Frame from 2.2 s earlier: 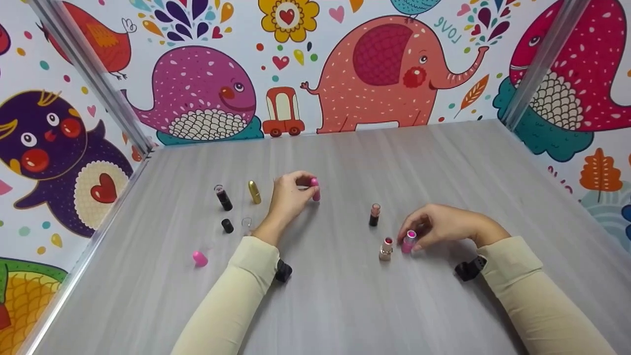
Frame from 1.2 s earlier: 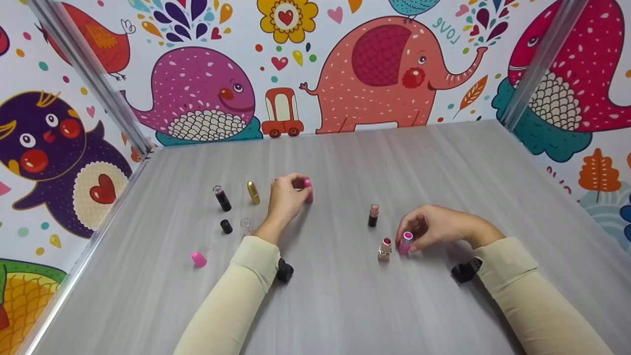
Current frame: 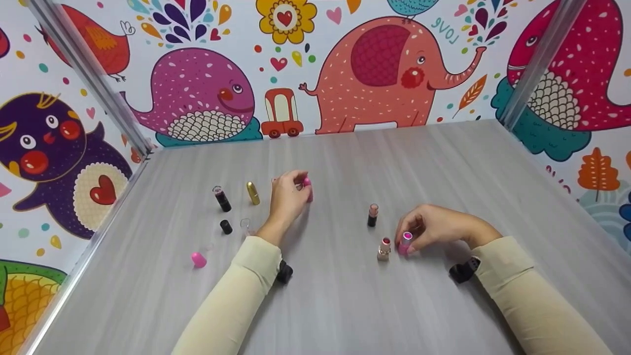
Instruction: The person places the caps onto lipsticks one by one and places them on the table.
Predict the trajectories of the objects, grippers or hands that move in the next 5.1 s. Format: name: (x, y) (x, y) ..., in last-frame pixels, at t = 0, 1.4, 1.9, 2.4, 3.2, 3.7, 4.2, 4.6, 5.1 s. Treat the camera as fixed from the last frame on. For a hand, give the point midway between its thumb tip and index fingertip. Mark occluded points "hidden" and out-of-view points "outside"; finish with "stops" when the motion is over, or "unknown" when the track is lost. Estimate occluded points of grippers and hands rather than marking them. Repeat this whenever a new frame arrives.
pink lipstick cap: (198, 259) (198, 259) (198, 259) (198, 259) (203, 254) (200, 248) (199, 243) (199, 234) (219, 212)
pink lipstick base with silver tube: (405, 243) (405, 243) (405, 243) (405, 243) (405, 243) (403, 241) (406, 236) (409, 227) (403, 214)
left hand: (309, 183) (220, 214) (197, 238) (194, 257) (205, 257) (202, 250) (201, 245) (201, 237) (221, 213)
right hand: (403, 254) (402, 254) (402, 253) (401, 253) (402, 253) (401, 253) (407, 247) (408, 238) (400, 226)

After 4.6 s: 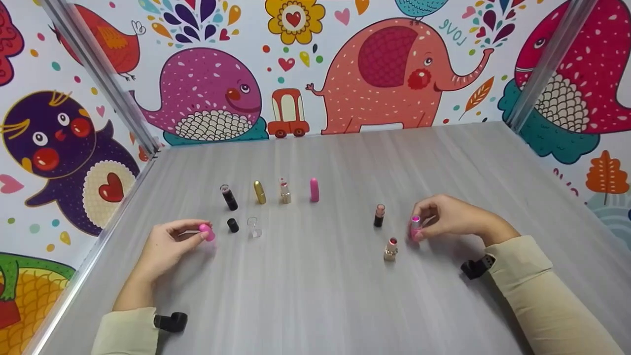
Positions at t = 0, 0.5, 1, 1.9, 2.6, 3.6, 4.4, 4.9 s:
pink lipstick cap: (207, 232) (227, 210) (257, 199) (313, 195) (326, 203) (333, 209) stops
pink lipstick base with silver tube: (416, 228) (410, 215) (396, 215) (363, 204) (352, 211) (352, 214) stops
left hand: (209, 235) (229, 211) (257, 200) (314, 196) (326, 204) (333, 209) (337, 213) (338, 214)
right hand: (414, 239) (407, 226) (393, 226) (359, 216) (349, 224) (345, 225) stops

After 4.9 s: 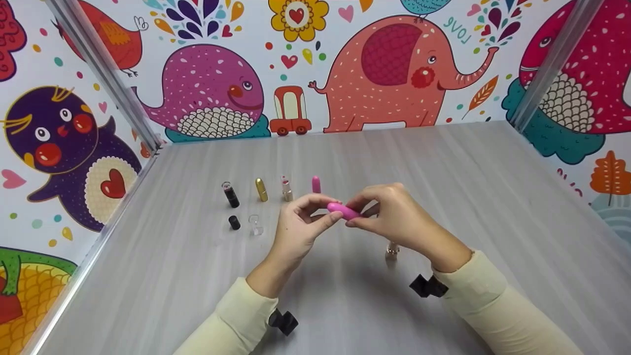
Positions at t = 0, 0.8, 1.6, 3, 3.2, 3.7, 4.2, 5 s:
pink lipstick cap: (338, 209) (336, 206) (330, 190) (344, 171) (345, 170) (346, 171) (346, 171) (338, 170)
pink lipstick base with silver tube: (351, 214) (346, 213) (336, 197) (343, 185) (344, 185) (345, 184) (345, 185) (339, 182)
left hand: (340, 212) (338, 210) (307, 189) (231, 216) (232, 220) (239, 225) stops
right hand: (343, 224) (335, 220) (326, 201) (341, 180) (342, 179) (344, 179) (343, 180) (335, 178)

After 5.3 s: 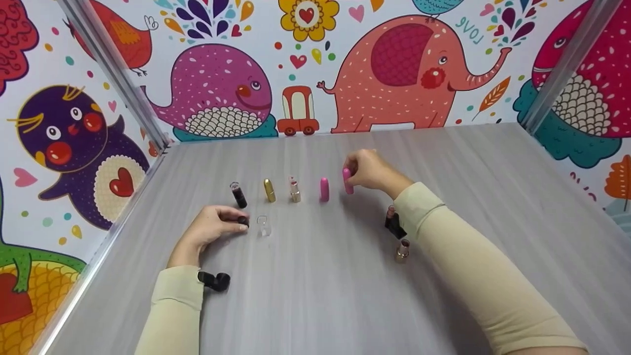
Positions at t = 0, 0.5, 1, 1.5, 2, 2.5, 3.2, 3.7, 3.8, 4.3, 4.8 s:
right hand: (346, 185) (345, 191) (348, 187) (346, 191) (347, 191) (353, 181) (390, 194) (394, 217) (390, 218) (388, 223) (390, 228)

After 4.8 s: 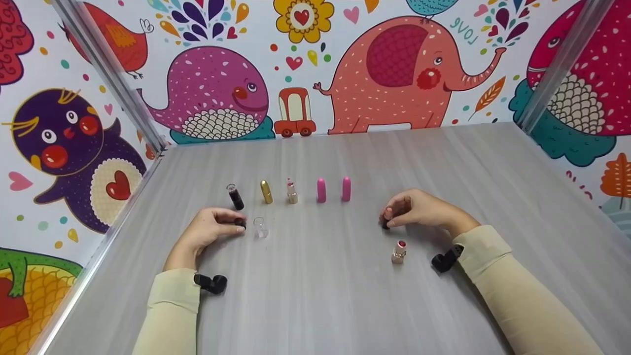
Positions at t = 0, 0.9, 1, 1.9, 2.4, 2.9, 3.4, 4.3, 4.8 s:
black lipstick cap: (240, 223) (236, 219) (237, 218) (276, 199) (309, 206) (327, 212) (336, 217) (342, 221) (342, 221)
black lipstick base with copper tube: (385, 218) (389, 208) (391, 206) (379, 202) (372, 208) (355, 224) stops
left hand: (244, 229) (240, 225) (240, 222) (281, 203) (313, 211) (333, 217) (340, 221) (347, 226) (347, 226)
right hand: (387, 228) (387, 217) (388, 215) (375, 211) (365, 219) (350, 237) stops

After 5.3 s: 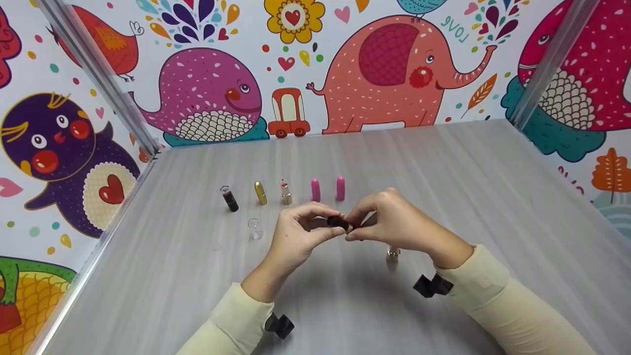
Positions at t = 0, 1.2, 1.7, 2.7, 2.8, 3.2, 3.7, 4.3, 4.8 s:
black lipstick cap: (336, 222) (333, 218) (332, 213) (360, 177) (363, 174) (371, 171) stops
black lipstick base with copper tube: (350, 228) (346, 225) (343, 221) (369, 193) (370, 190) stops
left hand: (342, 228) (342, 224) (333, 217) (260, 186) (257, 187) (251, 207) (251, 226) (261, 232) (263, 234)
right hand: (344, 239) (340, 236) (340, 232) (362, 195) (364, 190) (370, 188) stops

